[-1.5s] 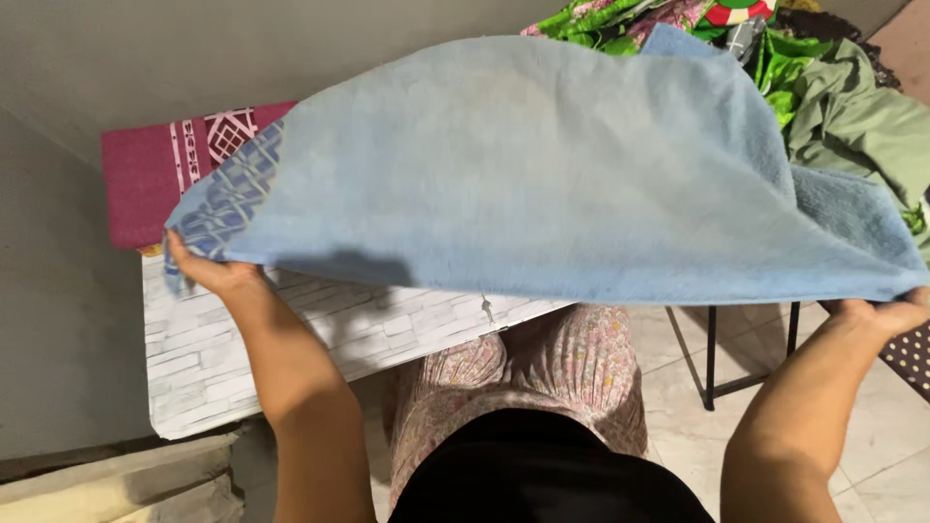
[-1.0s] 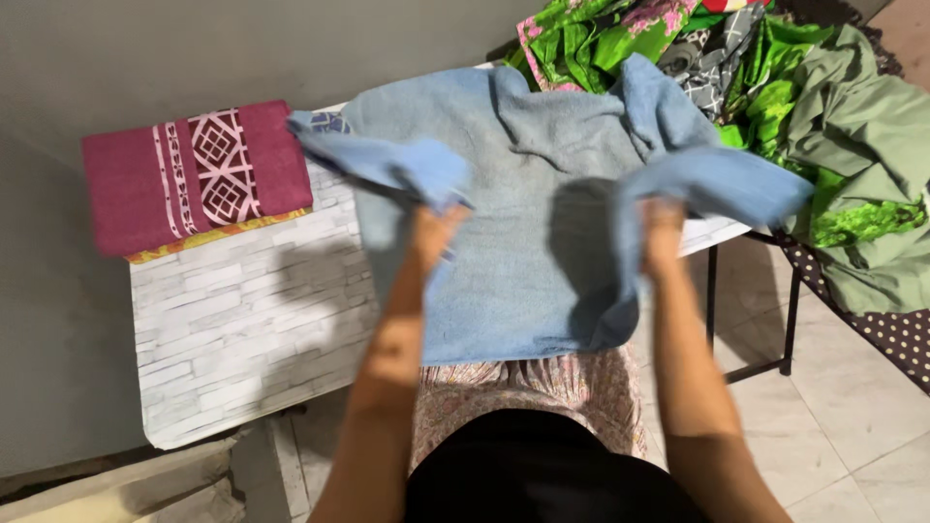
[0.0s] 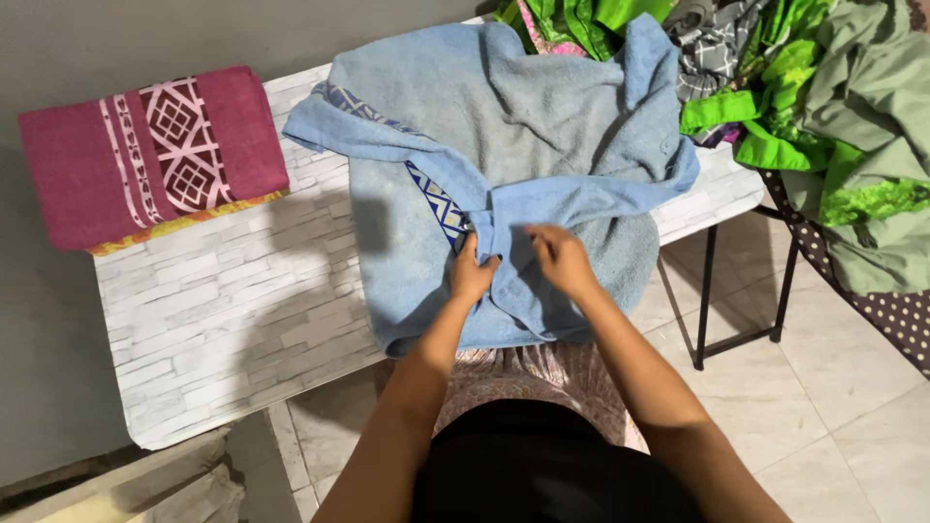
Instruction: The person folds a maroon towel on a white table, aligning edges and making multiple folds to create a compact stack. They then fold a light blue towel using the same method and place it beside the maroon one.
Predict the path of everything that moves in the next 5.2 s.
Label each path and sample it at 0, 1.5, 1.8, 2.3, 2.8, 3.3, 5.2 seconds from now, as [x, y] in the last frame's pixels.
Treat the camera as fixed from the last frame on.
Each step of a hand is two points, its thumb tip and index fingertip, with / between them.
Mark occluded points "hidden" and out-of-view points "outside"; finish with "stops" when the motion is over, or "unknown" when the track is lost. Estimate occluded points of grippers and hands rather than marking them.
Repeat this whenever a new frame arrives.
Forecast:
light blue towel with patterned border: [501, 177] [510, 177] [521, 182] [559, 173] [630, 181] [631, 176] [783, 77]
left hand: [499, 257]/[480, 231] [531, 249]/[535, 234] [539, 254]/[544, 238] [465, 248]/[482, 218] [457, 234]/[432, 223] [480, 200]/[485, 202] outside
right hand: [535, 244]/[525, 233] [549, 246]/[551, 231] [556, 252]/[550, 226] [756, 135]/[769, 133] outside [918, 131]/outside outside

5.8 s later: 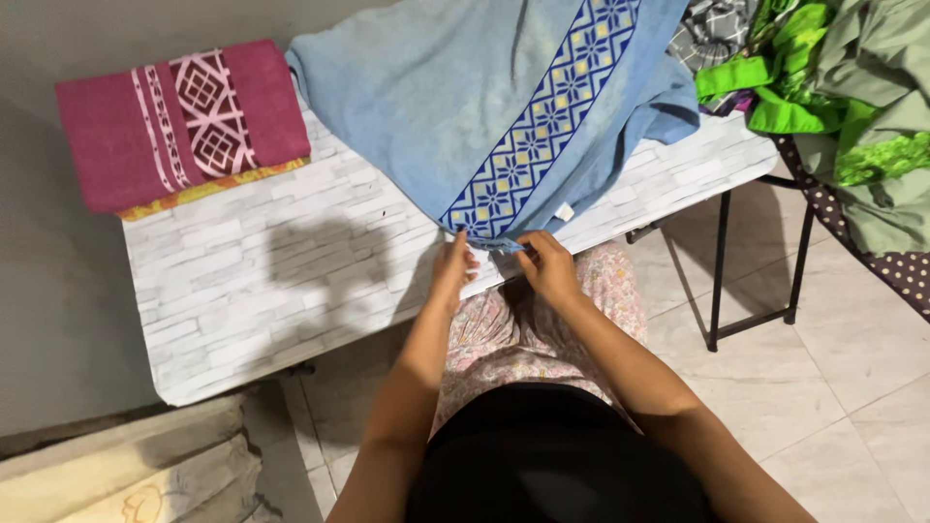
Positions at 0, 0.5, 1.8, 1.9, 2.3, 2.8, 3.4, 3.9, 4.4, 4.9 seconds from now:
light blue towel with patterned border: [487, 109] [503, 103] [472, 88] [483, 62] outside [533, 105] [518, 101] [520, 115] [516, 111] [511, 114]
left hand: [461, 234]/[467, 251] [483, 243]/[488, 238] [320, 86]/[324, 80] outside outside [379, 154]/[349, 163] [565, 243]/[571, 222] [504, 215]/[509, 210] [564, 248]/[576, 221] [595, 254]/[602, 237]
right hand: [518, 252]/[521, 242] [524, 252]/[525, 224] [610, 134]/[611, 120] [699, 44]/[698, 37] outside [612, 261]/[601, 244] [672, 250]/[671, 239] [641, 252]/[661, 236] [602, 253]/[626, 246] [606, 278]/[619, 273]

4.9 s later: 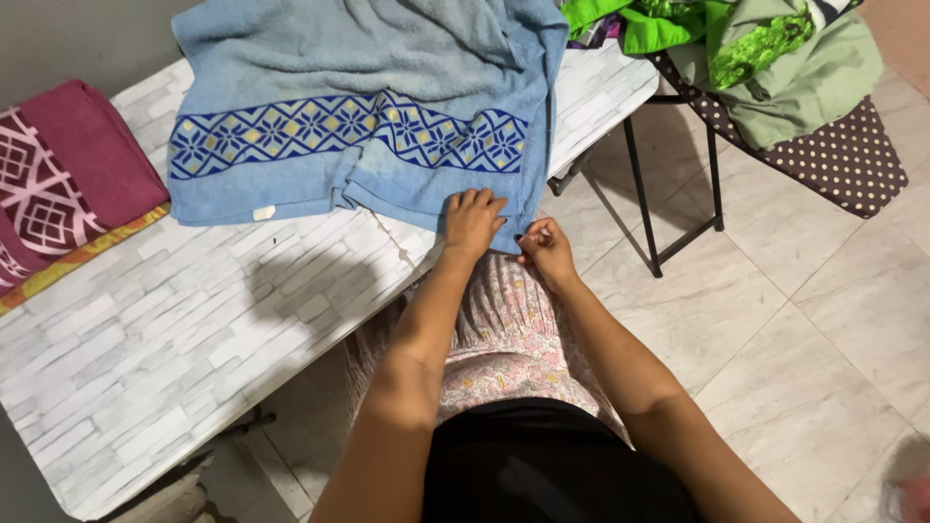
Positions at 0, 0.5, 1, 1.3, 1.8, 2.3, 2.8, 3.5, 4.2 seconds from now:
light blue towel with patterned border: [375, 102] [375, 97] [366, 104] [374, 102] [374, 103] [351, 102] [367, 100] [376, 128] [385, 132]
left hand: [502, 221]/[503, 202] [509, 237]/[513, 229] [505, 252]/[511, 241] [510, 261]/[509, 236] [471, 247]/[483, 255] [378, 207]/[381, 216] [345, 202]/[348, 203] [324, 214]/[328, 214] [232, 211]/[247, 205]
right hand: [520, 240]/[530, 233] [535, 230]/[534, 220] [529, 234]/[527, 224] [523, 239]/[524, 226] [518, 195]/[543, 173] [522, 161]/[514, 145] [562, 91]/[569, 74] [556, 163]/[555, 144] [651, 180]/[645, 170]

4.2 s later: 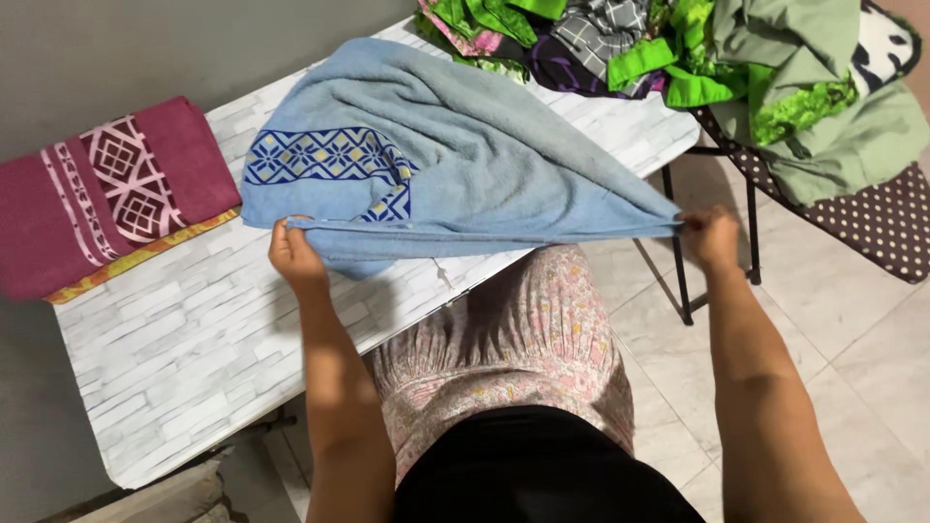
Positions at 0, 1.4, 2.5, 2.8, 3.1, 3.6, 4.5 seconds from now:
light blue towel with patterned border: [436, 163] [453, 163] [451, 163] [450, 163] [451, 165] [487, 173] [503, 176]
left hand: [294, 226]/[308, 222] [475, 243]/[475, 232] [479, 235]/[482, 233] [485, 236]/[487, 233] [499, 243]/[501, 228] [463, 250]/[463, 233] [374, 247]/[366, 250]
right hand: [687, 221]/[681, 212] [488, 244]/[493, 227] [503, 241]/[504, 233] [503, 237]/[506, 226] [508, 238]/[502, 217] [725, 174]/[741, 163] [769, 185]/[793, 175]

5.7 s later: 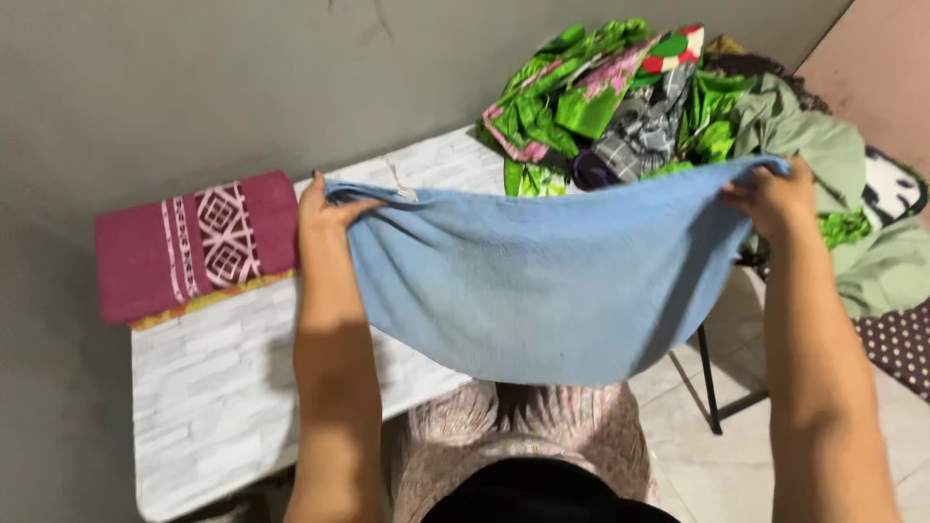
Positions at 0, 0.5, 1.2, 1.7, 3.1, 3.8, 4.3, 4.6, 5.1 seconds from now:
light blue towel with patterned border: [545, 276] [341, 36] [525, 218] [519, 217] [565, 219] [560, 226] [547, 222] [548, 228] [538, 218]
left hand: [315, 161]/[347, 163] [82, 1]/outside [362, 331]/[357, 326] [421, 291]/[406, 273] [427, 263]/[424, 255] [424, 230]/[423, 228] [380, 239]/[379, 242] [401, 238]/[386, 244] [346, 184]/[329, 180]
right hand: [760, 176]/[770, 166] [848, 117]/[861, 109] [714, 309]/[712, 298] [486, 310]/[484, 277] [606, 278]/[608, 284] [585, 297]/[589, 300] [586, 295]/[590, 300] [594, 297]/[593, 292] [654, 276]/[656, 265]

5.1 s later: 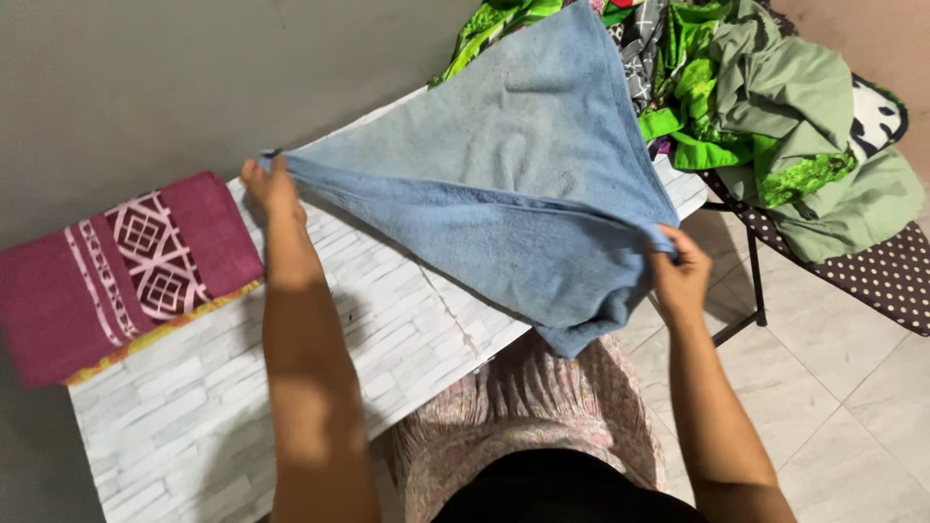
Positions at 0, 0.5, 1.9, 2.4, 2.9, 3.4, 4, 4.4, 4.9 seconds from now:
light blue towel with patterned border: [516, 182] [538, 176] [486, 216] [479, 225] [484, 225] [483, 212] [513, 208] [523, 210] [518, 203]
left hand: [281, 155]/[259, 152] [526, 274]/[534, 236] [188, 251]/[183, 244] [267, 245]/[261, 242] [283, 240]/[277, 238] [305, 243]/[298, 233] [351, 258]/[343, 229] [371, 260]/[370, 248] [326, 290]/[312, 259]
right hand: [649, 240]/[650, 228] [543, 257]/[551, 249] [612, 331]/[604, 327] [632, 302]/[631, 302] [626, 334]/[632, 329] [620, 330]/[624, 319] [781, 261]/[808, 249] [776, 270]/[801, 259] [785, 267]/[801, 257]

